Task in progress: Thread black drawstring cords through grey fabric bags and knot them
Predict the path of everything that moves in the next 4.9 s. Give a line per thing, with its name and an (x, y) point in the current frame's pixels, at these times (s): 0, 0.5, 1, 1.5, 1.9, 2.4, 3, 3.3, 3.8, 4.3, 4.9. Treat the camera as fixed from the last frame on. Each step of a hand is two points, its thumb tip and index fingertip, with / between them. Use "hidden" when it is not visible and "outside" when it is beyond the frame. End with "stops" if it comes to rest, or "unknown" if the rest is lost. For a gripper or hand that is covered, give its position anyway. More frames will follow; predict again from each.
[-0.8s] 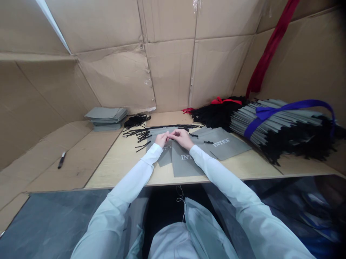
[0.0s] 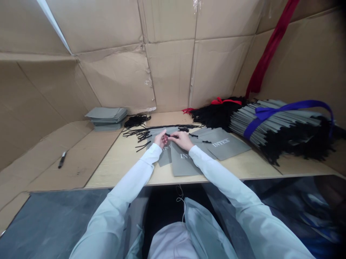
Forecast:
left hand: (166, 130)/(167, 137) (167, 131)/(169, 134) (165, 125)/(166, 127) (168, 140)/(170, 131) (172, 139)/(171, 137) (170, 136)/(169, 133) (169, 135)/(162, 131) (170, 135)/(162, 131) (165, 133)/(160, 130) (170, 139)/(169, 136) (168, 139)/(168, 138)

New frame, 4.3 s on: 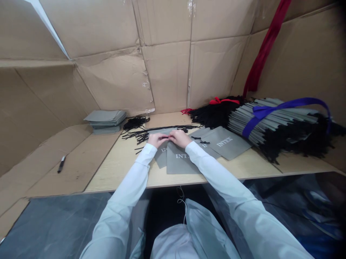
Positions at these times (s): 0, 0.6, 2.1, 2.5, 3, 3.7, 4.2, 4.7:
left hand: (168, 140)/(168, 137) (167, 140)/(167, 139) (168, 136)/(167, 139) (169, 141)/(168, 137) (169, 137)/(167, 138) (169, 135)/(167, 138) (166, 135)/(164, 134) (164, 133)/(162, 133)

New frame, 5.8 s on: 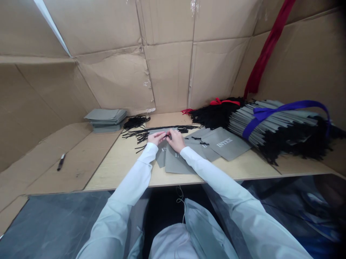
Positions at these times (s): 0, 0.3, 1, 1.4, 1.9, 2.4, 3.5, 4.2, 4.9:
grey INTEX drawstring bag: (181, 156) (181, 155) (181, 156) (181, 156) (181, 157) (181, 156) (222, 139) (223, 143) (223, 143)
grey INTEX drawstring bag: (162, 154) (162, 154) (162, 154) (162, 154) (162, 154) (162, 154) (170, 149) (167, 151) (193, 142)
left hand: (166, 134)/(165, 132) (167, 135)/(165, 133) (165, 135)/(163, 133) (163, 134)/(161, 132) (170, 138)/(169, 135) (165, 134)/(164, 132) (167, 146)/(163, 136) (161, 138)/(159, 137) (180, 142)/(179, 141)
right hand: (168, 137)/(167, 135) (168, 136)/(169, 135) (166, 137)/(167, 136) (166, 138)/(169, 137) (171, 133)/(173, 137) (168, 137)/(168, 138) (192, 128)/(197, 130) (180, 130)/(179, 130) (172, 113)/(173, 111)

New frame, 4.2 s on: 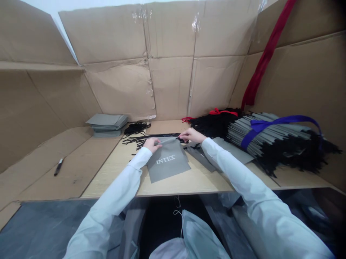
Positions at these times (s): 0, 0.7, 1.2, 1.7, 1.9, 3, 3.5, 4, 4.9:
grey INTEX drawstring bag: (167, 159) (193, 151) (188, 151) (196, 149) (195, 148) (193, 147) (193, 148) (193, 149) (196, 148)
left hand: (161, 146)/(160, 144) (180, 151)/(179, 149) (168, 149)/(171, 148) (169, 150)/(172, 150) (168, 150)/(172, 144) (171, 146)/(165, 140) (172, 148)/(170, 144) (170, 146)/(171, 143) (171, 143)/(173, 141)
right hand: (181, 138)/(179, 138) (173, 121)/(174, 120) (168, 137)/(166, 137) (174, 142)/(173, 144) (174, 144)/(173, 144) (172, 145)/(171, 146) (172, 142)/(170, 146) (171, 144)/(169, 142) (171, 144)/(172, 140)

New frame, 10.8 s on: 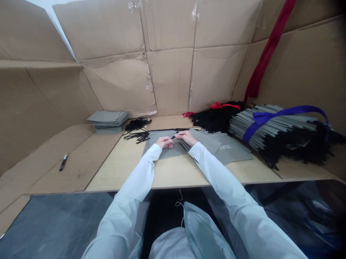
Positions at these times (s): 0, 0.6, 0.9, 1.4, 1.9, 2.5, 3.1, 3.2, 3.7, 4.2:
left hand: (174, 141)/(172, 143) (176, 139)/(175, 136) (176, 139)/(174, 137) (176, 137)/(175, 141) (173, 136)/(169, 142) (175, 141)/(174, 133) (174, 140)/(171, 137) (173, 142)/(171, 138) (172, 141)/(169, 135) (171, 138)/(165, 133)

